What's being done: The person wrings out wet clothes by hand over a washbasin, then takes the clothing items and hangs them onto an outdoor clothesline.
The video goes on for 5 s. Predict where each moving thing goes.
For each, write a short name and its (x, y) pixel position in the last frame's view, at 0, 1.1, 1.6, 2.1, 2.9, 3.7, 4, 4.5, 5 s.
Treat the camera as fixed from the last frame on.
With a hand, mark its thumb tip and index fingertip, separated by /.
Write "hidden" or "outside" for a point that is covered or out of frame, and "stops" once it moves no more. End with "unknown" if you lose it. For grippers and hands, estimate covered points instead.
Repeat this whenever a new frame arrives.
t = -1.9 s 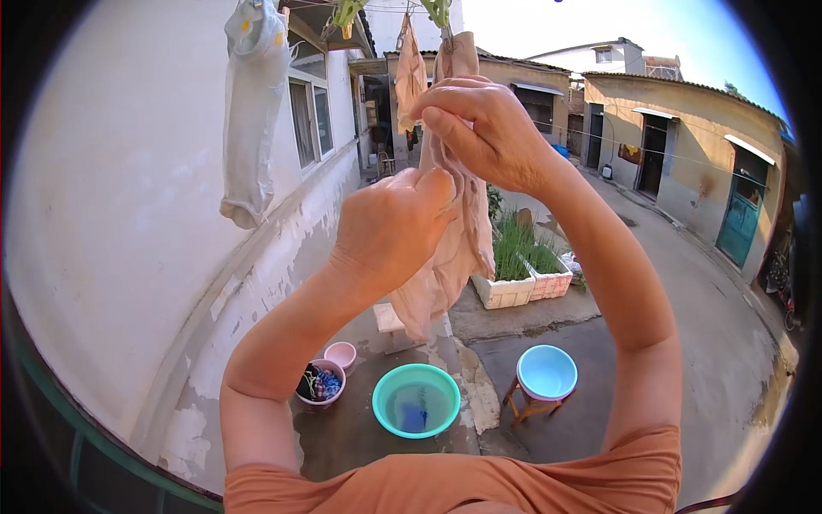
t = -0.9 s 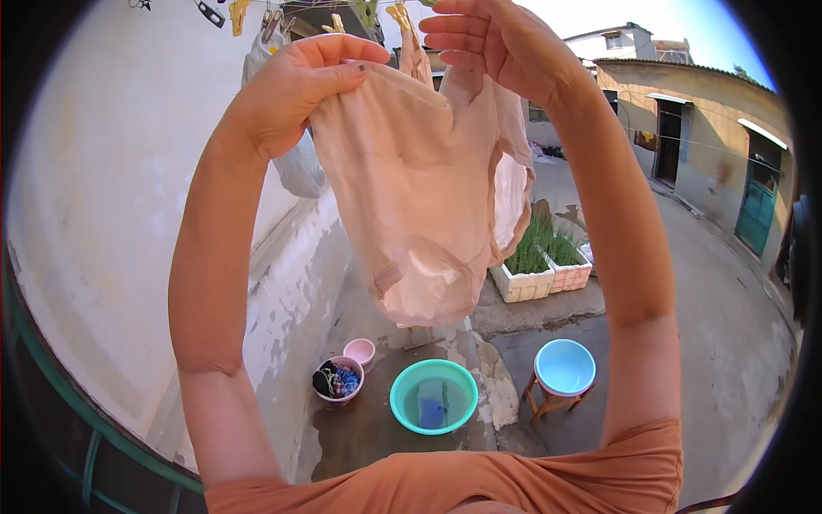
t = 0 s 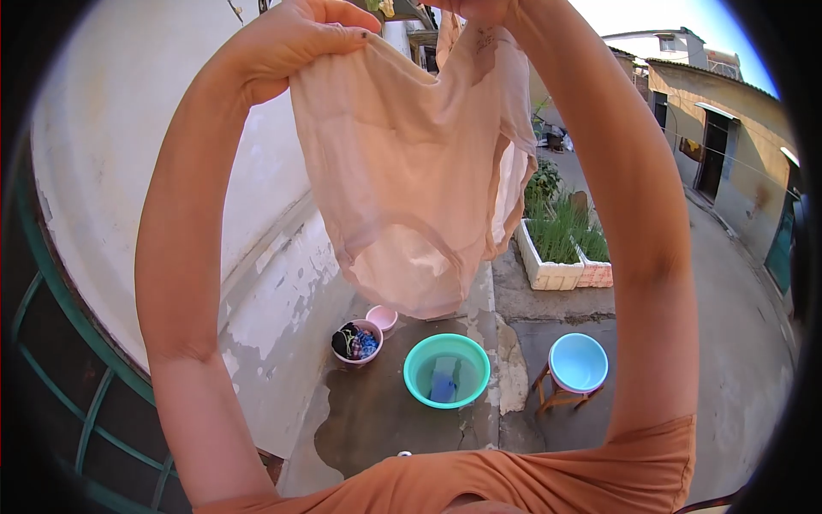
pale pink underwear: (411, 167) (418, 154) (445, 184) (478, 223) stops
black apron with yellow-green trim and QR code: (344, 342) (344, 342) (344, 342) (344, 342) (344, 342) (344, 342) (343, 339) (346, 311) (395, 241)
left hand: (364, 37)/(372, 30) outside/(352, 1) unknown

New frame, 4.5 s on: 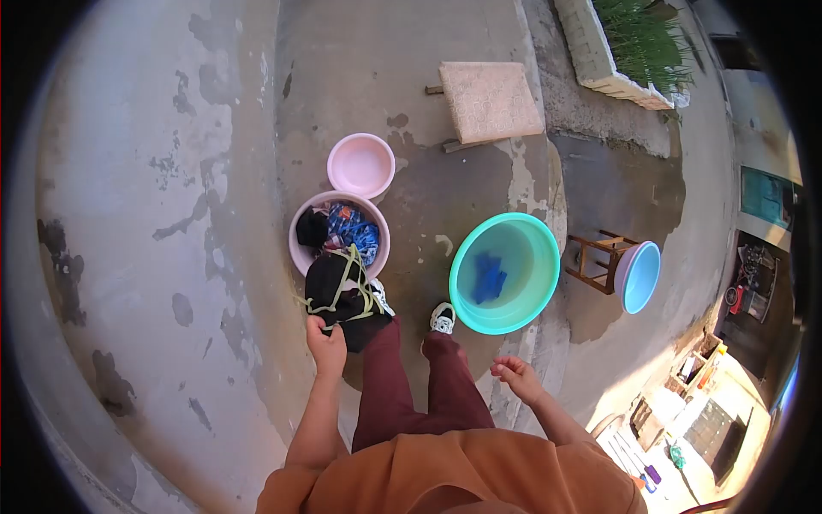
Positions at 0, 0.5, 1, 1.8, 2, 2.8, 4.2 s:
black apron with yellow-green trim and QR code: (342, 296) (560, 184) outside hidden hidden hidden hidden
left hand: (336, 324)/(324, 324) (555, 266)/(547, 226) unknown
right hand: (499, 367)/(494, 363) (601, 169)/(564, 167) unknown

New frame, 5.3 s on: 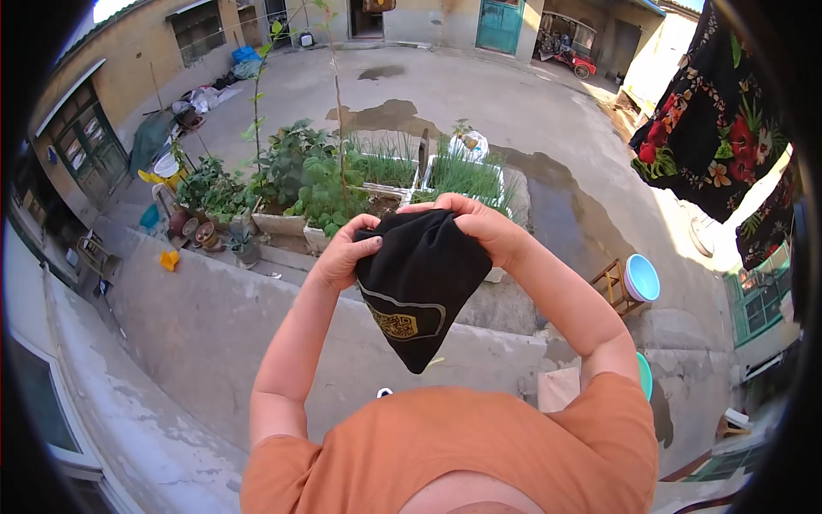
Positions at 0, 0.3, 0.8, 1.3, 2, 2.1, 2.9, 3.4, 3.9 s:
black apron with yellow-green trim and QR code: (417, 283) (413, 252) (440, 267) (399, 242) (412, 207) (407, 203) (364, 191) (375, 123) (393, 46)
left hand: (380, 240)/(379, 223) (371, 194)/(374, 171) (391, 214)/(390, 196) (301, 212)/(308, 196) (262, 133)/(265, 124) (267, 115)/(268, 109) (256, 84)/(253, 85) (207, 11)/(213, 6) (269, 1)/outside
right hand: (442, 227)/(431, 213) (494, 240)/(474, 207) (520, 260)/(492, 214) (498, 198)/(507, 186) (530, 163)/(537, 139) (529, 156)/(535, 128) (470, 192)/(481, 177) outside outside

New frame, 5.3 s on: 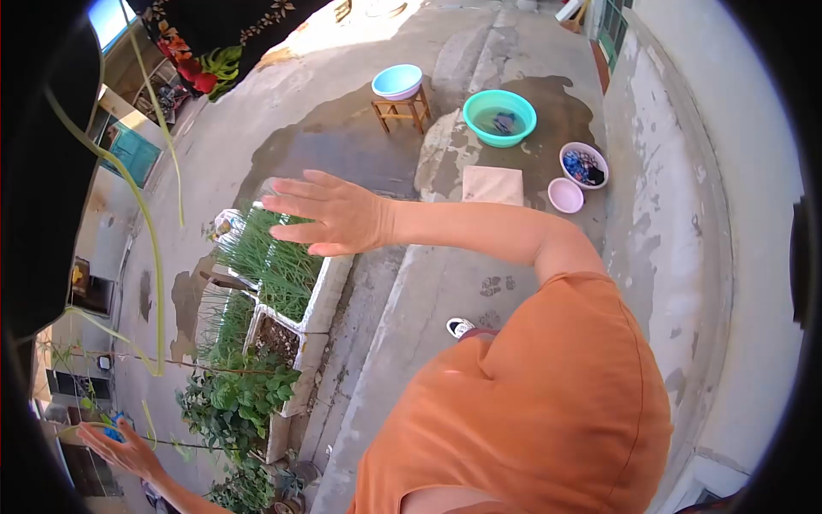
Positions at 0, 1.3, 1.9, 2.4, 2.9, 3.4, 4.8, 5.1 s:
black apron with pink plaid straps: (595, 175) (595, 175) (595, 175) (594, 172) (603, 133) (597, 80) (352, 447) (335, 494)
left hand: (121, 418)/(86, 421) (492, 251)/(487, 253) (480, 292)/(475, 298) (507, 293)/(506, 300) (501, 255)/(501, 260) (525, 154)/(519, 158) (386, 440)/(355, 425) (353, 497)/(321, 480)
right hand: (330, 250)/(297, 229) (611, 233)/(610, 231) (592, 180)/(595, 177) (590, 179)/(596, 181) (615, 127)/(615, 127) (628, 84)/(624, 90) (381, 470)/(341, 421) (334, 486)/(315, 469)

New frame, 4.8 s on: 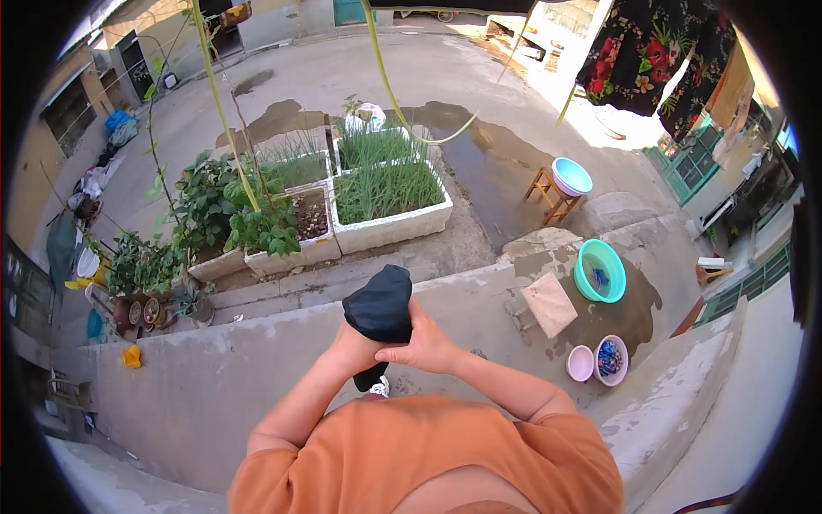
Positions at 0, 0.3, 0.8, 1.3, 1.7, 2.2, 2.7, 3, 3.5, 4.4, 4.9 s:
black apron with pink plaid straps: (379, 312) (290, 331) (154, 273) (156, 272) (151, 296) (147, 359) (152, 378) (121, 400) (56, 351) hidden hidden
left hand: (402, 337)/(405, 301) (323, 348)/(321, 307) (188, 289)/(201, 268) (133, 256)/(145, 232) (142, 283)/(149, 262) (206, 388)/(219, 355) (229, 413)/(228, 401) (165, 412)/(160, 407) (34, 342)/(35, 342) unknown
right hand: (380, 350)/(395, 288) (322, 322)/(320, 295) (213, 241)/(207, 234) (207, 171)/(192, 176) (225, 267)/(217, 251) (249, 382)/(227, 363) (186, 374)/(182, 368) (153, 374)/(148, 364) (68, 293)/(69, 278) unknown

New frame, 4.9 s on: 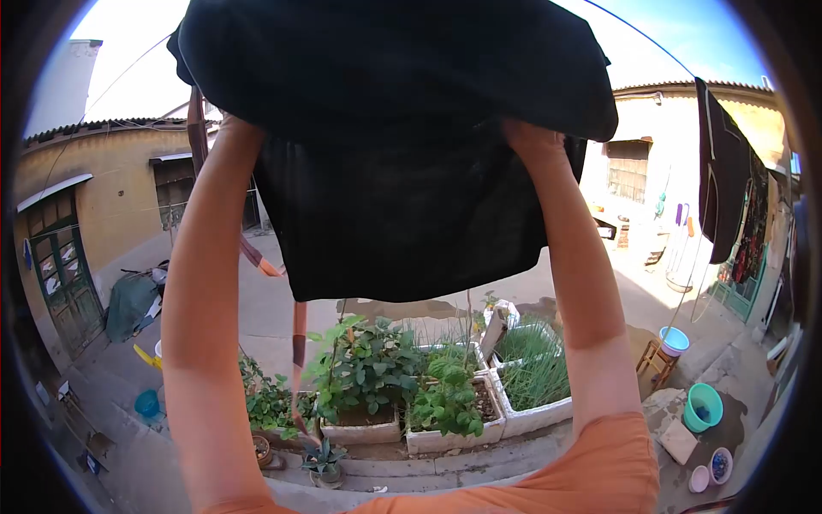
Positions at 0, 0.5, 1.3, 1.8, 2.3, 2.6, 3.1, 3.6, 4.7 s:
black apron with pink plaid straps: (398, 141) (417, 133) (535, 132) (527, 144) (517, 159) (515, 186) (599, 195) (579, 196) (598, 164)
left hand: (323, 69)/(296, 29) (328, 33)/(309, 3) (565, 84)/(573, 41) (546, 411)/(546, 405) (599, 277)/(602, 272) (593, 323)/(594, 325) (639, 369)/(637, 367) (605, 389)/(594, 376) (455, 30)/(457, 33)
right hand: (492, 99)/(506, 60) (513, 33)/(563, 9) (675, 105)/(674, 116) (624, 483)/(626, 479) (656, 490)/(658, 490) (665, 438)/(665, 437) (672, 444)/(671, 443) (673, 454)/(671, 453) (663, 251)/(641, 240)

